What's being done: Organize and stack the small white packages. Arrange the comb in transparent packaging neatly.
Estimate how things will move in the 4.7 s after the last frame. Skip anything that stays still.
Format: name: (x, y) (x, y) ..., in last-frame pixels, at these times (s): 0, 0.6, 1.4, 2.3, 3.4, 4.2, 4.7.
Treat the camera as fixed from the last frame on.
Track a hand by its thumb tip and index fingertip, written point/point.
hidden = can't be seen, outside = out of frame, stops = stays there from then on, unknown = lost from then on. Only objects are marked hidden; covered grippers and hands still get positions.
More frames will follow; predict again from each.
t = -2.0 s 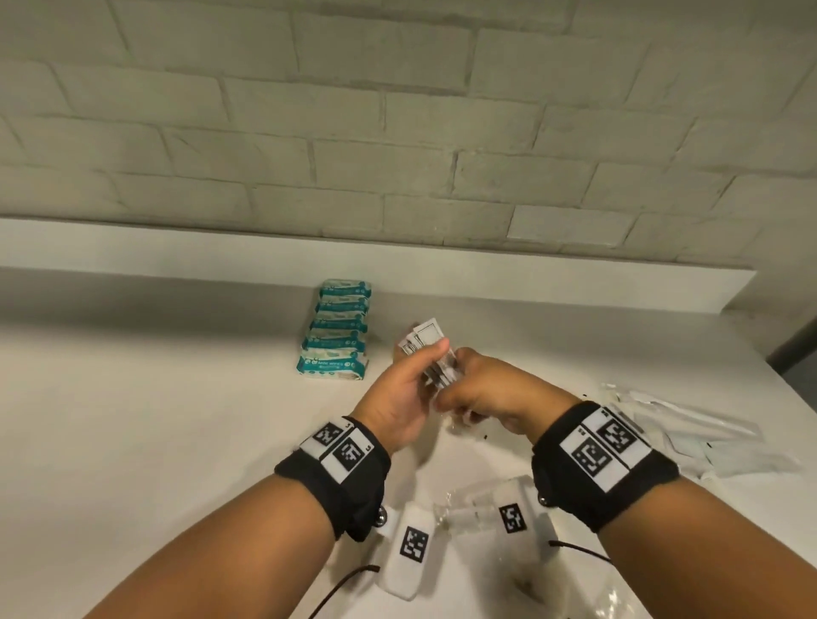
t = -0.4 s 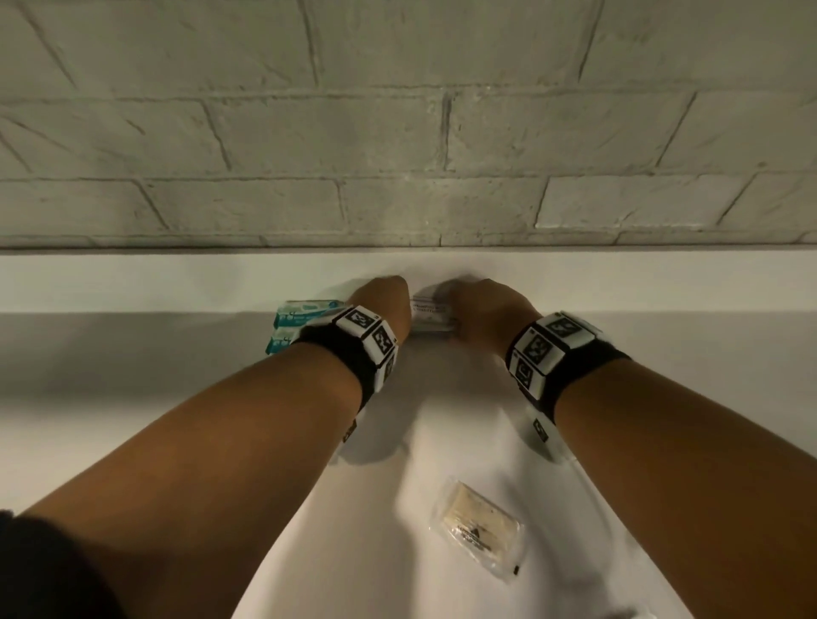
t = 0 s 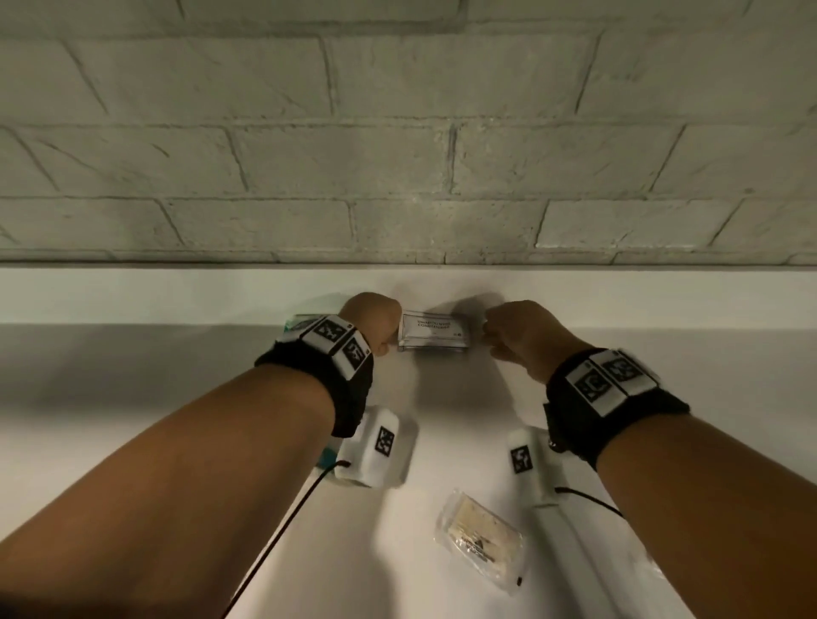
left hand: (404, 324)/(413, 327) (400, 321)/(397, 326) outside outside outside outside/(785, 585) outside/(791, 609)
right hand: (484, 329)/(479, 323) (492, 354)/(487, 360) outside outside outside outside outside

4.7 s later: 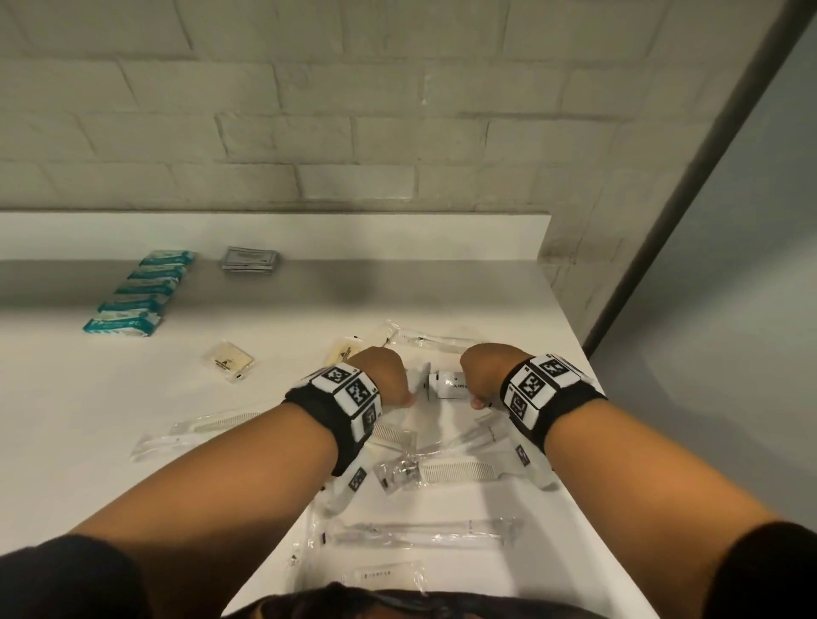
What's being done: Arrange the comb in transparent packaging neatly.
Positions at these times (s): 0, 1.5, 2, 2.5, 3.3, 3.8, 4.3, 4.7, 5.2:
bunch of small white sachets: (440, 383) (266, 323) (117, 340) (72, 346) (77, 322) (60, 329) (60, 320) (80, 312) (99, 322)
left hand: (415, 394)/(390, 384) (269, 315)/(302, 309) (133, 350)/(149, 327) (62, 339)/(91, 329) (85, 337)/(109, 321) (67, 336)/(93, 328) (68, 321)/(101, 310) (68, 308)/(92, 308) (96, 331)/(115, 329)
right hand: (478, 402)/(481, 388) (271, 341)/(298, 334) (212, 305)/(220, 306) (115, 334)/(106, 324) (213, 278)/(203, 288) (95, 320)/(103, 328) (148, 320)/(138, 325) (99, 306)/(95, 286) (90, 297)/(131, 282)

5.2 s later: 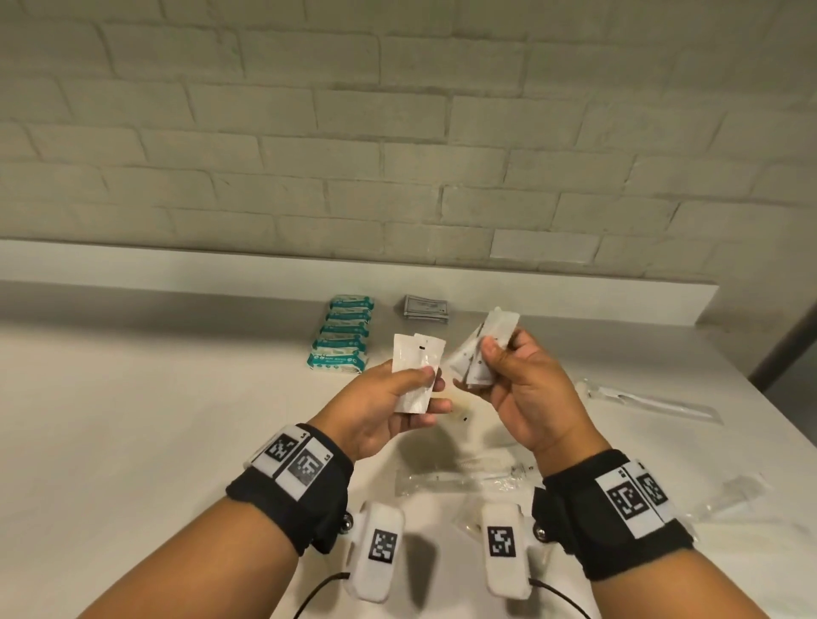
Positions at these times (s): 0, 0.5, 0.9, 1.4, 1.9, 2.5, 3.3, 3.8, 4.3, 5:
bunch of small white sachets: (447, 361) (434, 367) (436, 373) (456, 368) (486, 344) (484, 350) (410, 356) (416, 381) (409, 343) (431, 324)
left hand: (434, 369)/(443, 369) (416, 354)/(442, 367) (411, 362)/(414, 340) (403, 333)/(403, 319) (423, 341)/(439, 373) (424, 377)/(411, 353) (434, 357)/(443, 356) (438, 360)/(446, 363) (424, 318)/(437, 326) (420, 341)/(418, 338)
right hand: (479, 340)/(477, 328) (457, 363)/(459, 343) (474, 378)/(467, 370) (453, 361)/(450, 350) (479, 336)/(491, 323) (473, 348)/(467, 341) (407, 436)/(415, 293) (407, 428)/(401, 303) (417, 350)/(414, 348) (421, 329)/(430, 340)

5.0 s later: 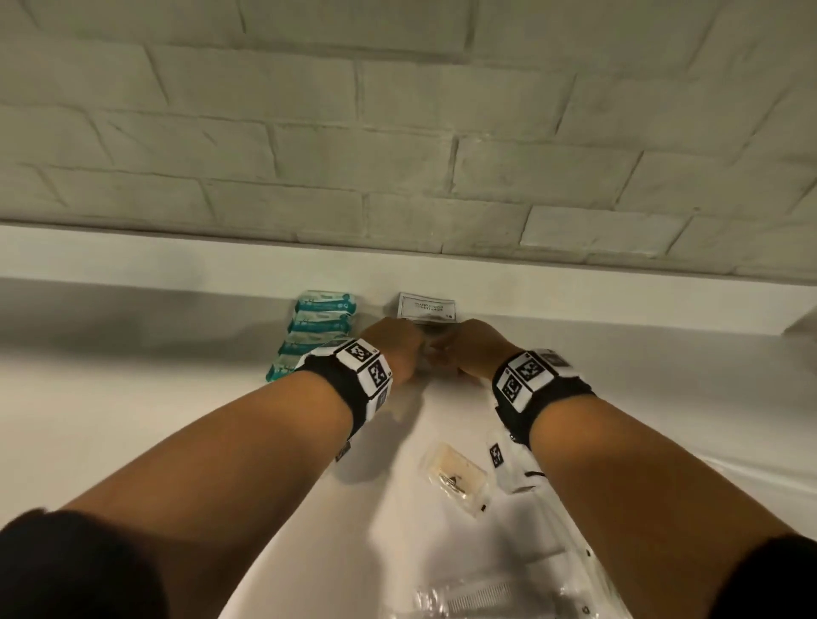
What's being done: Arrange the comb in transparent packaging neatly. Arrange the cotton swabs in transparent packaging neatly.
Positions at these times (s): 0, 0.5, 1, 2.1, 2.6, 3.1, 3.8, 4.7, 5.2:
bunch of small white sachets: (434, 342) (433, 354) (436, 351) (430, 362) stops
clear packet of cotton swabs: (457, 476) (457, 476) (457, 476) (483, 516) outside outside (617, 486) hidden hidden
clear packet of cotton swabs: hidden hidden hidden (612, 482) (612, 482) (612, 482) hidden (652, 488) (666, 531)
clear packet of cotton swabs: outside outside outside outside outside (582, 611) hidden hidden hidden
clear packet of cotton swabs: hidden hidden hidden hidden (640, 562) outside outside hidden hidden
white comb in clear wrapper: hidden hidden hidden (680, 554) (680, 554) (680, 554) hidden (661, 537) (642, 579)
left hand: (419, 367)/(416, 358) (424, 380)/(413, 362) (425, 382)/(418, 346) (489, 549)/(473, 512) outside outside (608, 518)/(617, 452) (588, 531)/(578, 516) (566, 585)/(543, 565)
right hand: (420, 352)/(433, 362) (443, 383)/(441, 346) (443, 389)/(444, 335) (681, 583)/(647, 572) (665, 612)/(643, 537) outside outside (685, 505)/(634, 456) (685, 561)/(660, 497)

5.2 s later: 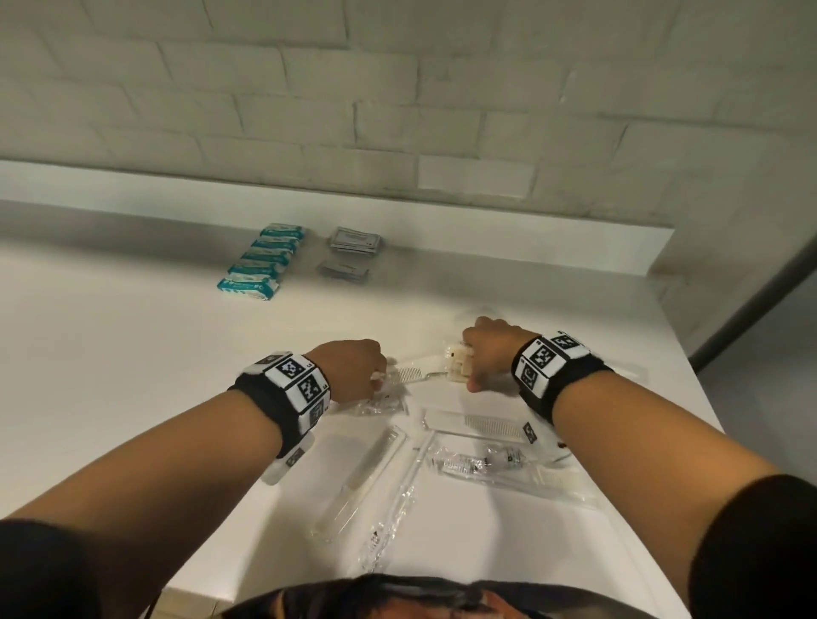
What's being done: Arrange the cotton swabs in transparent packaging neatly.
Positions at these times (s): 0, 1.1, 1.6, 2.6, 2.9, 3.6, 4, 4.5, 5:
clear packet of cotton swabs: hidden (316, 268) (241, 280) (123, 342) (120, 341) (119, 365) (119, 322) (116, 369) (93, 391)
clear packet of cotton swabs: (457, 362) (341, 308) (255, 298) (207, 365) (177, 441) (148, 452) (148, 452) (148, 452) hidden
clear packet of cotton swabs: hidden (313, 274) (237, 284) (118, 348) (117, 345) (106, 368) hidden hidden hidden
clear packet of cotton swabs: hidden hidden hidden hidden hidden (94, 330) (128, 349) (177, 408) (166, 443)
left hand: (376, 381)/(373, 379) (350, 282)/(369, 268) (276, 297)/(280, 286) (120, 302)/(150, 313) (131, 337)/(147, 326) (122, 310)/(156, 338) (151, 337)/(148, 312) (113, 354)/(132, 342) (123, 366)/(123, 355)
right hand: (471, 386)/(471, 352) (356, 320)/(371, 308) (290, 287)/(286, 289) (241, 331)/(250, 337) (197, 404)/(211, 406) (149, 323)/(151, 325) (160, 322)/(167, 315) (187, 367)/(200, 367) (138, 357)/(147, 359)

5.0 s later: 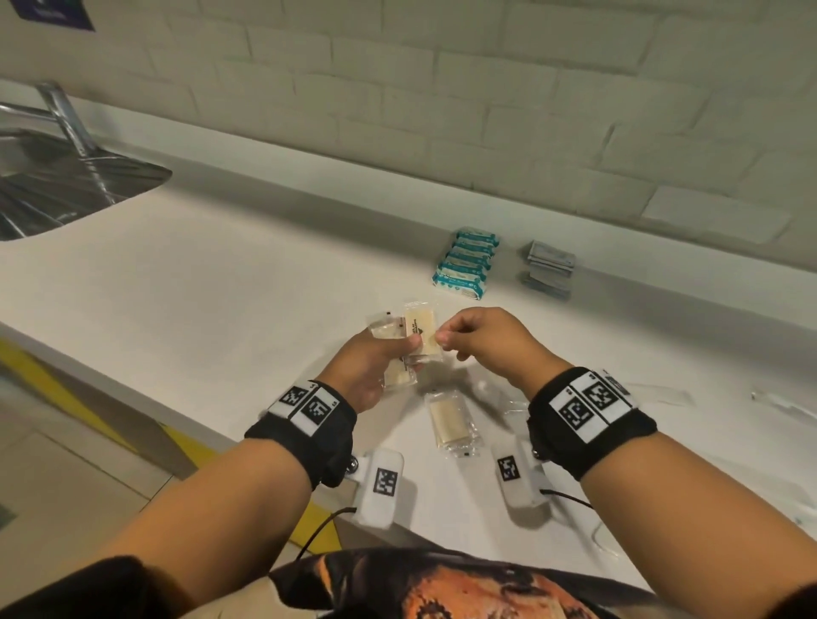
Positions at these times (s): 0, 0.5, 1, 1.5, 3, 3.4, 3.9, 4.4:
clear packet of cotton swabs: (393, 357) (410, 343) (405, 348) (401, 352) (388, 353) (405, 348) (437, 340) (477, 345)
clear packet of cotton swabs: hidden hidden (406, 346) (407, 357) (449, 403) (453, 419) stops
clear packet of cotton swabs: (420, 329) (449, 342) (480, 351) (449, 417) hidden hidden hidden hidden
left hand: (421, 341)/(422, 330) (443, 333)/(443, 317) (431, 318)/(433, 320) (405, 341)/(410, 321) (369, 296)/(412, 323) (403, 346)/(418, 327) (427, 334)/(423, 326) (412, 347)/(415, 347)
right hand: (437, 335)/(438, 338) (474, 335)/(463, 334) (475, 334)/(483, 333) (437, 373)/(438, 365) (445, 370)/(444, 372) (421, 340)/(435, 350) (451, 336)/(455, 339) (476, 320)/(476, 327)

